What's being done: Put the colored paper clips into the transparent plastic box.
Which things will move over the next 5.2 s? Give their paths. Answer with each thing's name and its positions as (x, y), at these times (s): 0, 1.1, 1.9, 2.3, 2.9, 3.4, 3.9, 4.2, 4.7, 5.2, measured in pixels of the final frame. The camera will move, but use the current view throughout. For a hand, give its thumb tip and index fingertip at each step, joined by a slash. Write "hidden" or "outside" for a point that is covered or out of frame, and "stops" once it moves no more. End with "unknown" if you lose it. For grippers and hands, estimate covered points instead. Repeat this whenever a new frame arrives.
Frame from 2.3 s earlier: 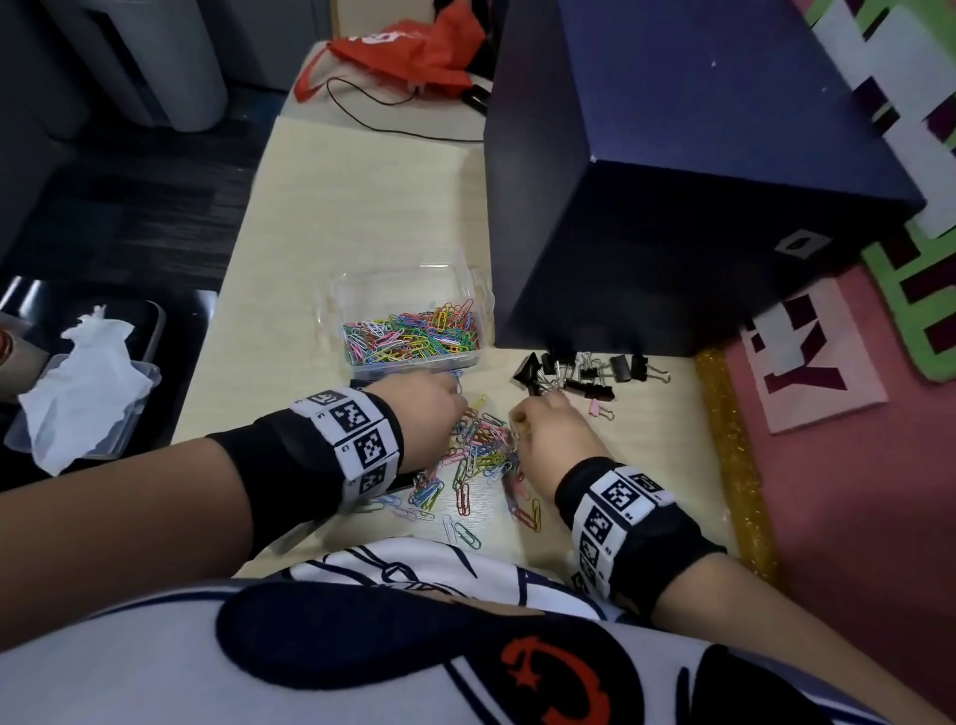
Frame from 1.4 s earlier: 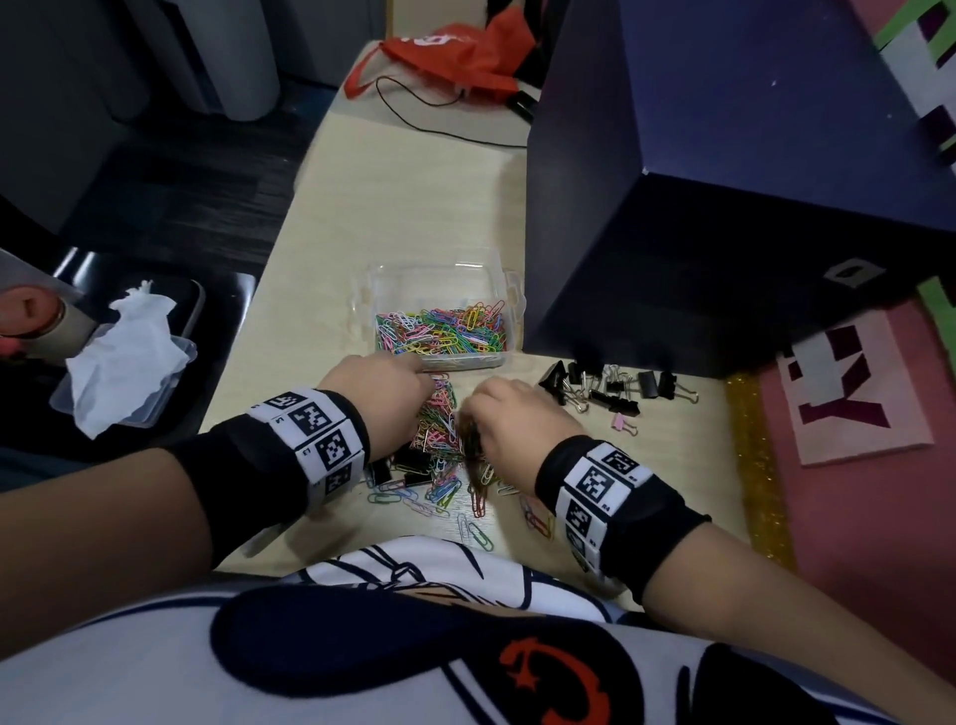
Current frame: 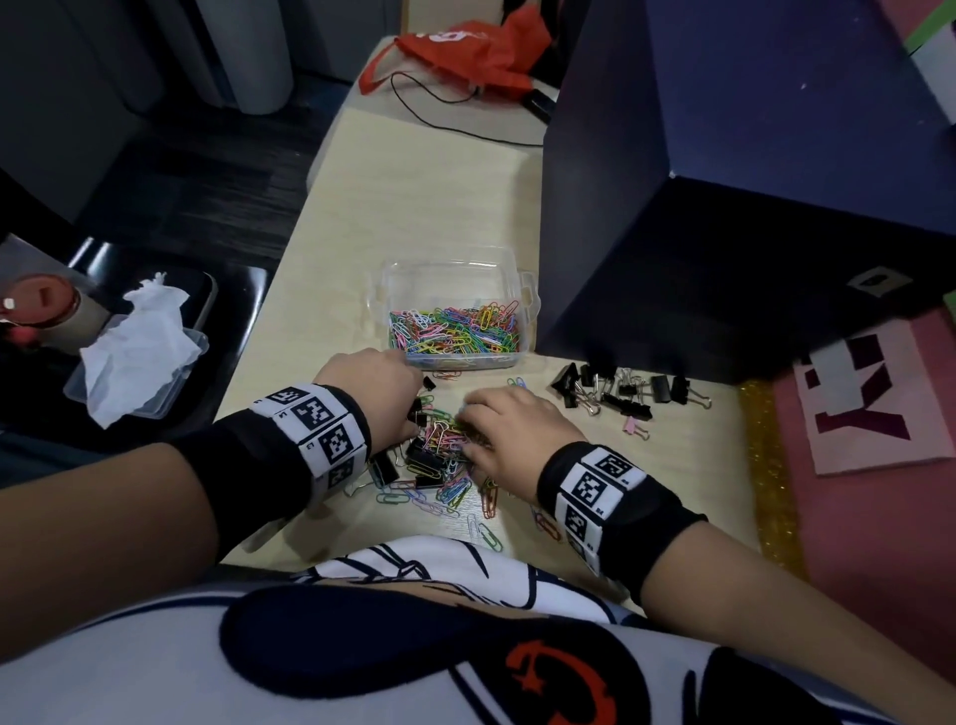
first bunch of colored paper clips: (441, 437) (441, 430) (509, 453) (510, 458) (523, 459) (525, 425) (480, 327) (471, 320) (468, 328) (468, 329)
left hand: (418, 425)/(402, 394) (404, 415)/(412, 398) (456, 422)/(464, 412) (501, 462)/(498, 429) (492, 446)/(495, 434) (504, 419)/(492, 403) (445, 317)/(440, 300) (441, 313)/(450, 298) (448, 342)/(450, 318) (448, 369)/(452, 313)
right hand: (461, 443)/(455, 411) (472, 426)/(441, 379) (558, 434)/(531, 404) (551, 451)/(513, 422) (536, 483)/(533, 436) (555, 432)/(542, 418) (499, 344)/(491, 329) (511, 320)/(503, 297) (514, 347)/(486, 327) (505, 352)/(481, 310)

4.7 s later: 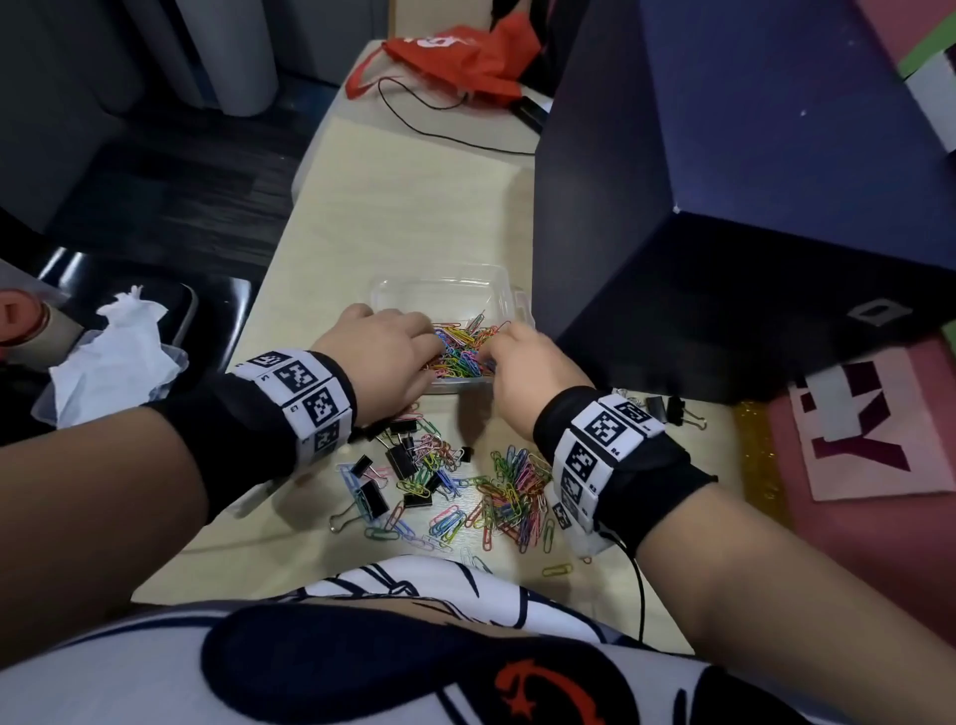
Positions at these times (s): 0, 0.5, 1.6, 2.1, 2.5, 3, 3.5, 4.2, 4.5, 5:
second bunch of colored paper clips: (512, 490) (512, 490) (546, 495) (543, 495) (536, 488) (523, 478) (518, 433) (450, 347) (465, 350) (465, 350)
left hand: (440, 369)/(442, 342) (440, 395)/(444, 336) (514, 507)/(529, 464) (524, 572)/(525, 465) (509, 498)/(511, 449) (489, 466)/(490, 448) (500, 427)/(493, 408) (439, 368)/(437, 350) (444, 387)/(428, 388) (436, 496)/(455, 443)
right hand: (509, 373)/(479, 351) (499, 378)/(474, 333) (576, 505)/(575, 499) (574, 476)/(556, 437) (545, 480)/(556, 441) (535, 488)/(529, 457) (539, 436)/(520, 428) (508, 425)/(490, 399) (495, 439)/(479, 424) (484, 447)/(473, 430)

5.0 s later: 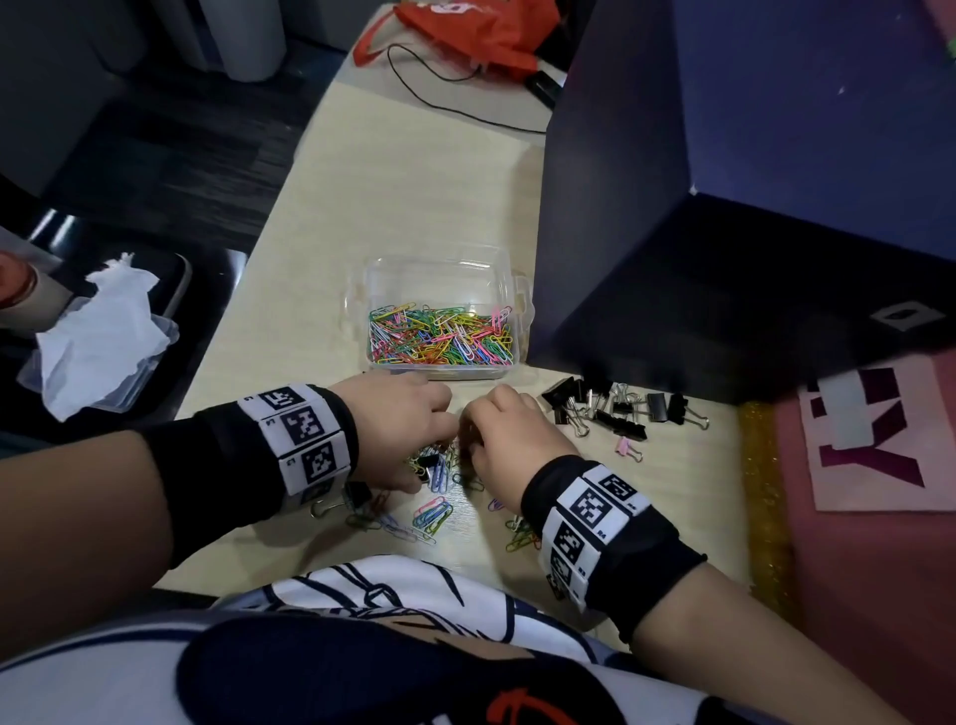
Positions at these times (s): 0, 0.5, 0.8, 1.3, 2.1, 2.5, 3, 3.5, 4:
loose pile of colored paper clips: (453, 475) (453, 475) (489, 484) (474, 473) (463, 470) (479, 472) stops
small black binder clip: hidden (443, 439) (443, 439) (443, 439) (424, 451) (434, 429) (460, 428) (477, 432) (500, 414)
left hand: (422, 487)/(446, 433) (421, 463)/(430, 414) (420, 443)/(428, 422) (416, 448)/(423, 419) (432, 449)/(423, 417) (445, 430)/(430, 410) (457, 410)/(446, 407) (476, 423)/(472, 407) (501, 417)/(511, 391)
right hand: (475, 438)/(465, 420) (518, 444)/(521, 417) (515, 533)/(521, 448) (498, 469)/(496, 435) (485, 438)/(485, 414) (484, 422)/(486, 410) (522, 422)/(501, 417) (545, 426)/(523, 423) (592, 410)/(577, 390)

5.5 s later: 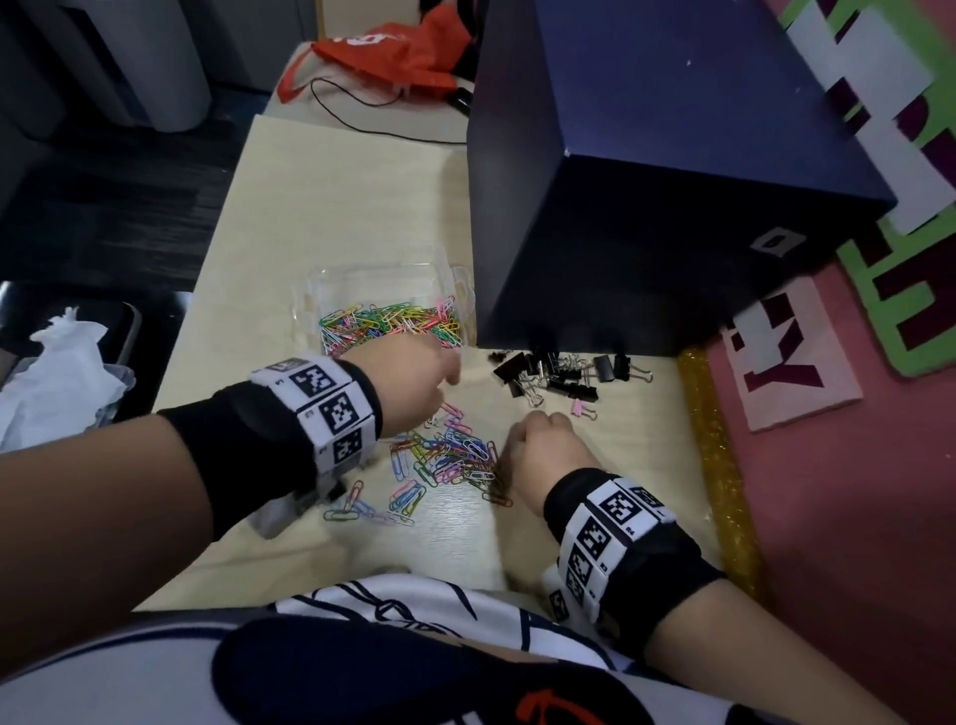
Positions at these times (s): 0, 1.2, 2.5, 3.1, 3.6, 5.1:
black binder clip: hidden (367, 440) (524, 379) hidden hidden hidden
black binder clip: hidden (359, 408) (359, 408) (359, 408) (375, 402) (512, 364)
left hand: (441, 384)/(458, 371) (329, 422)/(335, 384) (427, 379)/(451, 373) (346, 449)/(343, 417) (352, 437)/(353, 414) (428, 402)/(434, 384)
right hand: (526, 453)/(522, 428) (401, 426)/(380, 405) (523, 387)/(522, 364) (402, 431)/(384, 411) (425, 407)/(430, 405) (493, 401)/(477, 398)

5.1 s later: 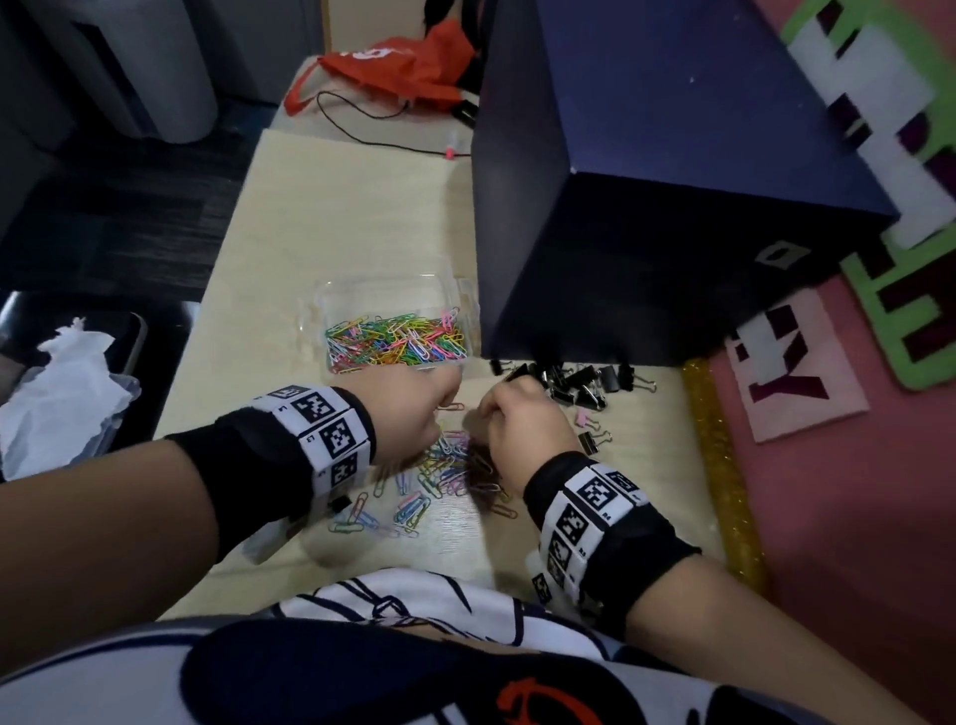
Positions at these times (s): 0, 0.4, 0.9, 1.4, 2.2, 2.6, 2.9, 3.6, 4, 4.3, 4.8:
loose pile of colored paper clips: (453, 466) (453, 466) (453, 466) (454, 465) (376, 512) stops
small black binder clip: hidden hidden hidden hidden hidden (286, 453) (280, 438) (319, 459) (319, 459) (319, 459) (340, 461)
left hand: (433, 413)/(440, 395) (449, 396)/(466, 386) (377, 425)/(391, 408) (420, 463)/(451, 428) (327, 446)/(316, 413) (303, 446)/(291, 423) (297, 432)/(280, 417) (303, 462)/(305, 415) (318, 448)/(316, 419) (341, 477)/(332, 446) (337, 451)/(336, 435)
right hand: (498, 412)/(482, 408) (533, 408)/(522, 376) (486, 424)/(483, 391) (506, 443)/(486, 401) (387, 437)/(340, 401) (389, 443)/(351, 419) (384, 465)/(335, 435) (385, 456)/(360, 441) (368, 452)/(354, 433) (379, 450)/(368, 430) (363, 462)/(357, 437)

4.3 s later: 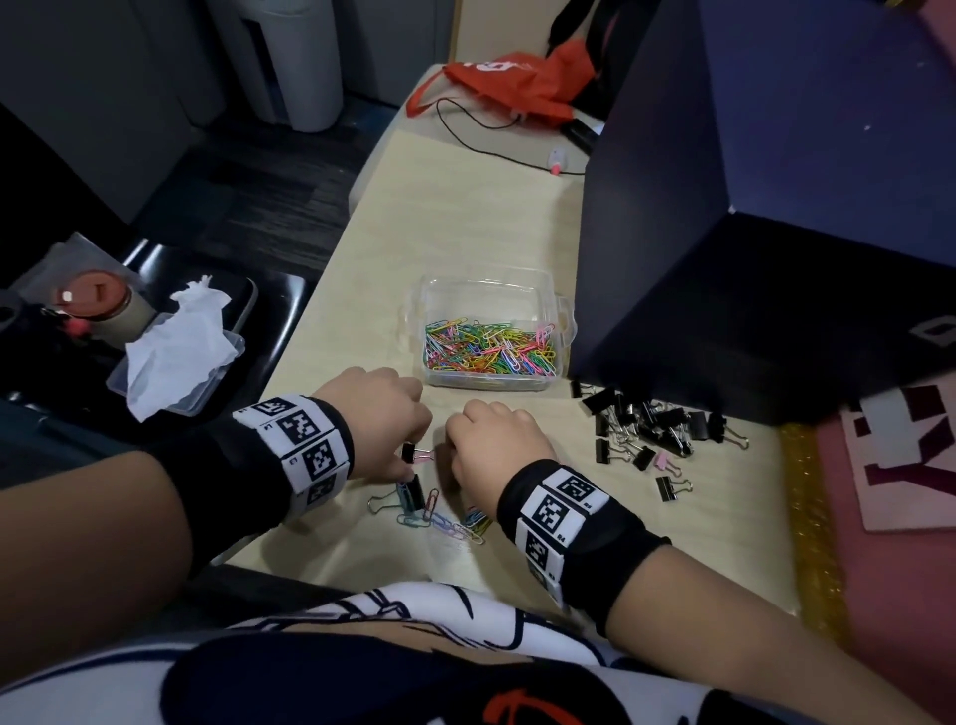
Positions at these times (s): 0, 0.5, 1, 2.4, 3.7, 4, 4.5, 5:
loose pile of colored paper clips: (465, 519) (465, 519) (465, 519) (465, 519) (465, 519) (465, 519) (465, 519) (513, 486)
large black binder clip: (409, 493) (409, 493) (409, 493) (409, 493) (451, 472) (556, 422) (615, 430) (615, 430)
small black binder clip: (408, 451) (425, 454) (427, 457) hidden hidden hidden hidden hidden
left hand: (419, 468)/(414, 437) (420, 442)/(420, 427) (385, 454)/(392, 435) (436, 492)/(458, 457) (396, 429)/(426, 416) (431, 444)/(452, 440) (429, 507)/(429, 478) (469, 484)/(491, 405)
right hand: (458, 450)/(450, 429) (443, 459)/(438, 433) (428, 462)/(423, 437) (553, 452)/(544, 439) (449, 477)/(442, 440) (545, 426)/(554, 407) (576, 489)/(579, 450) (557, 500)/(557, 466)

